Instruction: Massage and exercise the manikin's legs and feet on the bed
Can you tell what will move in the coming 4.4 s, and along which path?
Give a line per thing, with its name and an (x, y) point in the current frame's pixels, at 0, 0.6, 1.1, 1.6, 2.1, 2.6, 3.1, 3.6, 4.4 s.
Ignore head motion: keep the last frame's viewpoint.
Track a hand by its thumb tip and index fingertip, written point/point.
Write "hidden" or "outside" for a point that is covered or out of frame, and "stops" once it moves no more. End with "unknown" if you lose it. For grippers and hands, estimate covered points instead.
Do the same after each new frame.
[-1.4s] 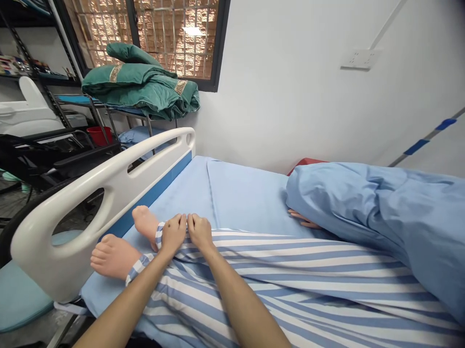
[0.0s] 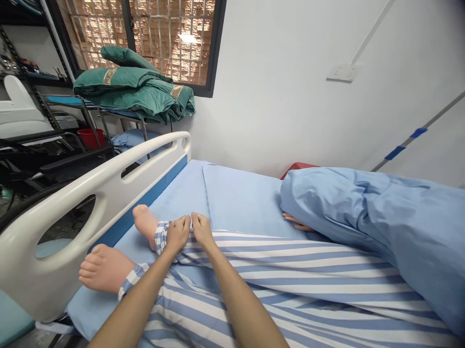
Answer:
left hand: (188, 217)/(190, 225) (196, 217)/(198, 225) (197, 217)/(199, 226) (203, 205)/(205, 214) (213, 214)/(214, 224) (216, 216)/(217, 227) (230, 209)/(229, 219) (232, 217)/(232, 228) (253, 209)/(251, 220)
right hand: (192, 213)/(191, 226) (201, 210)/(201, 221) (208, 206)/(209, 219) (213, 211)/(212, 225) (218, 211)/(216, 221) (227, 214)/(228, 226) (236, 211)/(233, 222) (239, 210)/(241, 223) (255, 216)/(253, 227)

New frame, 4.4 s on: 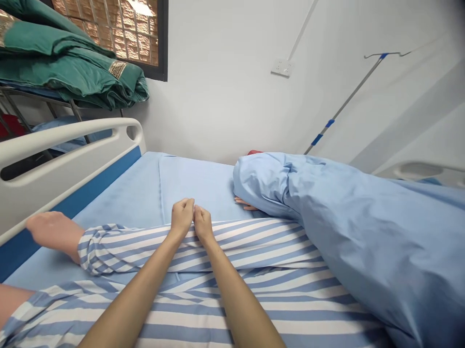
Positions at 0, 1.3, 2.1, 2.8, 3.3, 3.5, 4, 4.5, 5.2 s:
left hand: (192, 200)/(190, 212) (210, 201)/(211, 215) (215, 209)/(218, 221) (225, 202)/(226, 215) (225, 212)/(229, 220) (226, 212)/(229, 221) (200, 211)/(195, 223) (130, 222)/(125, 235) (125, 217)/(133, 226)
right hand: (197, 206)/(195, 218) (218, 204)/(218, 216) (221, 203)/(224, 215) (231, 205)/(231, 216) (232, 203)/(235, 216) (248, 200)/(241, 207) (246, 206)/(239, 211) (242, 206)/(235, 209) (127, 213)/(128, 227)

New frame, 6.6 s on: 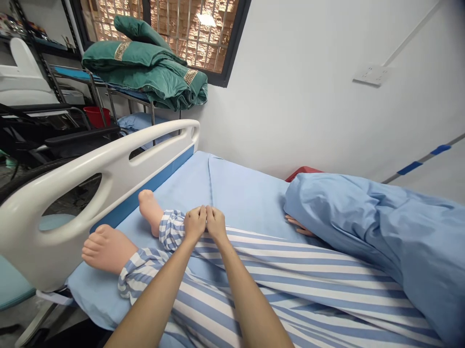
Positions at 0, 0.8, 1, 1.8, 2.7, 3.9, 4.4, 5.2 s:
left hand: (204, 206)/(205, 219) (213, 208)/(212, 220) (212, 208)/(211, 220) (218, 210)/(216, 221) (223, 210)/(222, 221) (235, 211)/(233, 222) (236, 214)/(234, 224) (248, 212)/(249, 224)
right hand: (209, 205)/(207, 218) (218, 204)/(216, 215) (217, 204)/(214, 216) (223, 208)/(219, 219) (229, 203)/(231, 219) (241, 207)/(239, 220) (245, 211)/(245, 226) (254, 210)/(250, 221)

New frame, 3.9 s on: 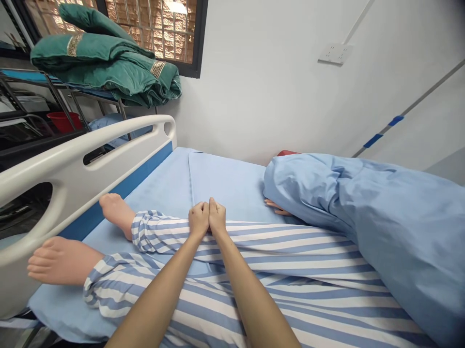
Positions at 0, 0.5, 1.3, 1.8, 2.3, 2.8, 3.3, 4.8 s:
left hand: (206, 203)/(206, 214) (208, 205)/(206, 215) (219, 202)/(222, 213) (221, 202)/(224, 215) (229, 197)/(229, 209) (234, 206)/(235, 218) (235, 206)/(234, 219) (249, 209)/(249, 221)
right hand: (211, 198)/(211, 211) (215, 201)/(217, 215) (224, 199)/(222, 210) (228, 203)/(227, 217) (234, 200)/(231, 213) (240, 197)/(239, 209) (248, 203)/(250, 217) (269, 207)/(270, 222)

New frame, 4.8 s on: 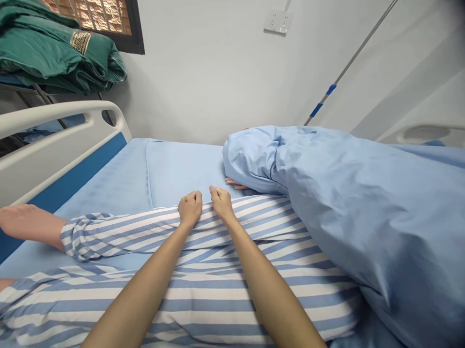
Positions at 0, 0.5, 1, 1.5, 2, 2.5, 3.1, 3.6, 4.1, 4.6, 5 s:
left hand: (197, 194)/(200, 205) (211, 184)/(211, 196) (214, 192)/(216, 204) (213, 194)/(212, 206) (112, 203)/(105, 217) (108, 211)/(111, 221) (101, 206)/(110, 216) (98, 196)/(99, 210) (106, 204)/(110, 216) (110, 204)/(113, 216) (110, 189)/(107, 203)
right hand: (211, 188)/(215, 202) (218, 184)/(218, 198) (225, 180)/(222, 192) (226, 186)/(226, 199) (224, 187)/(221, 193) (188, 189)/(192, 202) (102, 201)/(108, 215) (107, 199)/(111, 212) (104, 196)/(109, 211) (112, 202)/(115, 217) (120, 198)/(122, 211)

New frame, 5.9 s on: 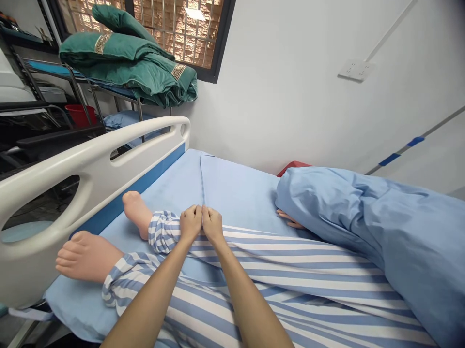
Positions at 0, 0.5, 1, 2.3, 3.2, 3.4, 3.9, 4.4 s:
left hand: (200, 206)/(200, 217) (208, 201)/(207, 212) (207, 207)/(207, 219) (217, 208)/(217, 219) (221, 209)/(219, 219) (231, 200)/(230, 211) (231, 209)/(232, 220) (231, 211)/(231, 222)
right hand: (204, 204)/(204, 217) (212, 202)/(211, 215) (211, 203)/(211, 215) (222, 203)/(221, 216) (237, 206)/(233, 220) (240, 205)/(235, 219) (238, 205)/(235, 218) (247, 211)/(247, 225)

